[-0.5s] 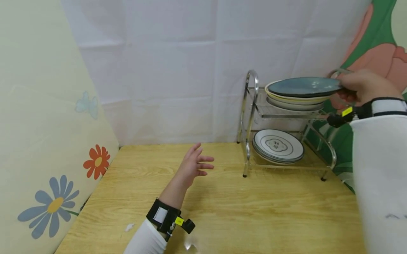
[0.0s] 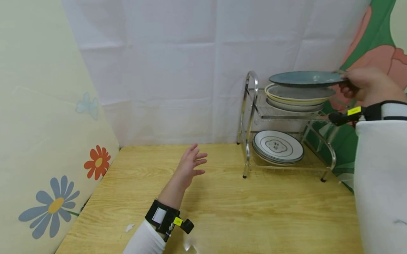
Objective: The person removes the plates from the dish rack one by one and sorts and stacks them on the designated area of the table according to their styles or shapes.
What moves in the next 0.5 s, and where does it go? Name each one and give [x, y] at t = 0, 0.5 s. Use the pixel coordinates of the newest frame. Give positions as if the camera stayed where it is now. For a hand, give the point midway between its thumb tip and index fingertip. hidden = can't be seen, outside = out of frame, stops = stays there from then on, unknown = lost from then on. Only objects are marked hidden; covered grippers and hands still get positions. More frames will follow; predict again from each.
left hand: [206, 146] [199, 141]

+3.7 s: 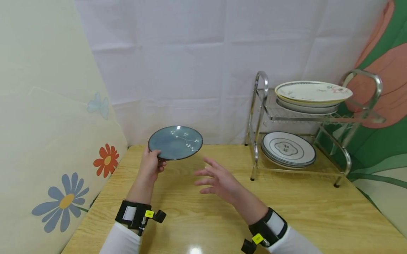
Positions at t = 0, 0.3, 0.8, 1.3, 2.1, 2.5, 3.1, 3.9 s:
blue-gray plate with white blossoms: [176, 143] [163, 146] [155, 154] [153, 157] stops
left hand: [165, 147] [153, 152] [148, 161] [146, 164] [149, 171] [145, 171] [147, 152] [190, 147]
right hand: [212, 162] [200, 175] [190, 189] [189, 192] unknown

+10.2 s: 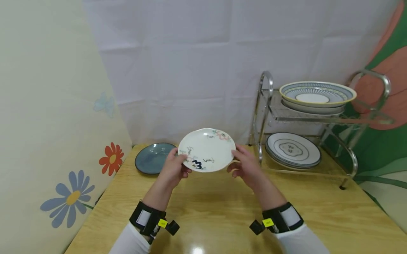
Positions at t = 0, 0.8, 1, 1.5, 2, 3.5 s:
white plate with floral drawing and lettering: [207, 150] [159, 148] [157, 152] [157, 157] stops
left hand: [193, 152] [151, 156] [150, 160] [150, 164] [150, 166] [139, 160]
right hand: [239, 147] [209, 170] [206, 174] [206, 175] [206, 175] [215, 162]

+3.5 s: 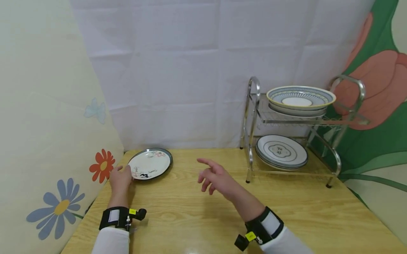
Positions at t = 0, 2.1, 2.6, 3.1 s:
left hand: [131, 166] [211, 158] [209, 158] unknown

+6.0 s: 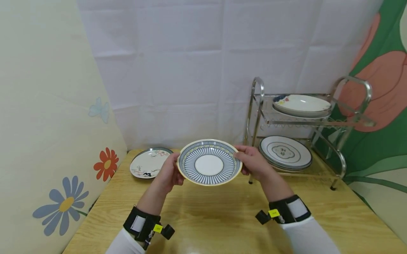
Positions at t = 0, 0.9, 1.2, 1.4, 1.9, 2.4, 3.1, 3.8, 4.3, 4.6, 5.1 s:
blue-striped plate with yellow rim: [209, 162] [212, 167] [213, 166] [211, 164] [204, 154] [178, 138] [153, 150] [151, 159] stops
left hand: [192, 160] [198, 165] [198, 164] [197, 161] [189, 155] [166, 144] [143, 156] [140, 166] [142, 167] stops
right hand: [240, 151] [242, 155] [243, 152] [244, 152] [238, 150] [231, 156] [226, 161] stops

